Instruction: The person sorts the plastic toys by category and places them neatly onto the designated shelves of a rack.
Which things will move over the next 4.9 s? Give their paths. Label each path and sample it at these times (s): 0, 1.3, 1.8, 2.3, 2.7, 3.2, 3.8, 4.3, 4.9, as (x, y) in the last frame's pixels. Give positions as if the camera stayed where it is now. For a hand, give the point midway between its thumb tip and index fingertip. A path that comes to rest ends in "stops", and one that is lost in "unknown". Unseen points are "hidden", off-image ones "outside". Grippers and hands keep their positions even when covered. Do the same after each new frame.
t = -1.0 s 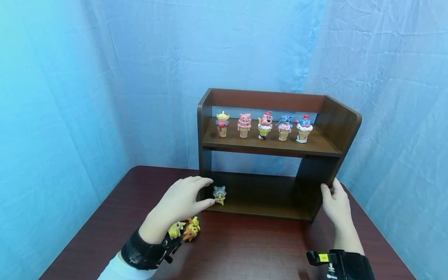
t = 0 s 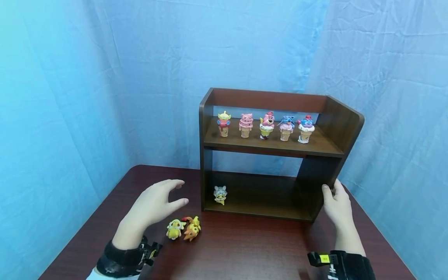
yellow Pikachu figure with white long-eared hood: (175, 229) (175, 229) (175, 229) (175, 229) (175, 229) (175, 230) (174, 229) (174, 215) (178, 200)
left hand: (187, 192) (179, 208) (180, 214) (182, 219) (183, 222) (183, 224) (182, 225) (181, 211) (184, 197)

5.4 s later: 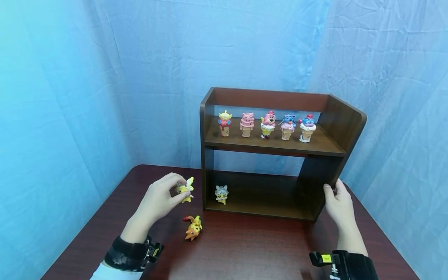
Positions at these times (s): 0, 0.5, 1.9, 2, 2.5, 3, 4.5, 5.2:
yellow Pikachu figure with white long-eared hood: (186, 191) (192, 191) (219, 198) (221, 197) (230, 192) (236, 187) (242, 187) (244, 193)
left hand: (189, 190) (195, 192) (223, 199) (225, 197) (236, 187) (240, 183) (246, 187) (245, 194)

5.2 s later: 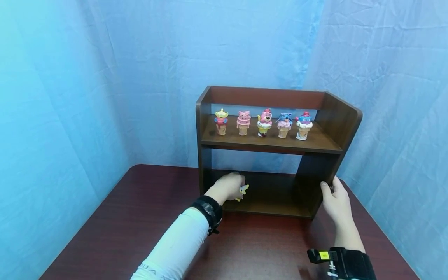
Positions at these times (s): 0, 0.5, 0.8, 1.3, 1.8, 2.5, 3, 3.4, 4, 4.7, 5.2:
left hand: (243, 192) (243, 193) (242, 193) (245, 192) (244, 193) (242, 194) (241, 196) (241, 195) (245, 190) (247, 180) (243, 186)

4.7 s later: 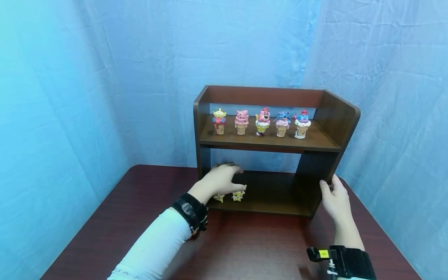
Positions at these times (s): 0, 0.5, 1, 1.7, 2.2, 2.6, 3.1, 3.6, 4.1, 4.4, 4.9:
left hand: (246, 180) (241, 186) (225, 191) (204, 200) (194, 208) (192, 220) (194, 225) stops

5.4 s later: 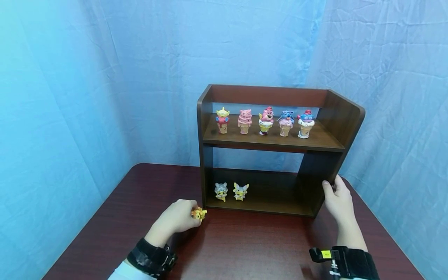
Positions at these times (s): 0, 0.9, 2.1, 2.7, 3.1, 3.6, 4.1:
yellow Pikachu figure with orange hood: (198, 214) (203, 204) (206, 198) (214, 199) (226, 196) (237, 188) (247, 183)
left hand: (200, 216) (205, 205) (210, 199) (218, 199) (229, 197) (240, 189) (250, 184)

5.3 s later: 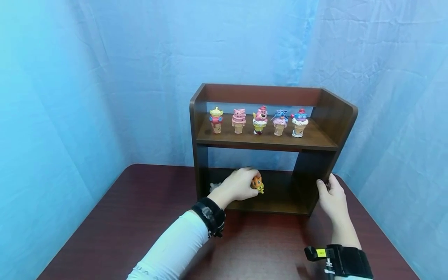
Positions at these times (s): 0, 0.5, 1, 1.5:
yellow Pikachu figure with orange hood: (257, 184) (258, 187) (258, 191) (257, 193)
left hand: (260, 184) (260, 188) (260, 192) (258, 193)

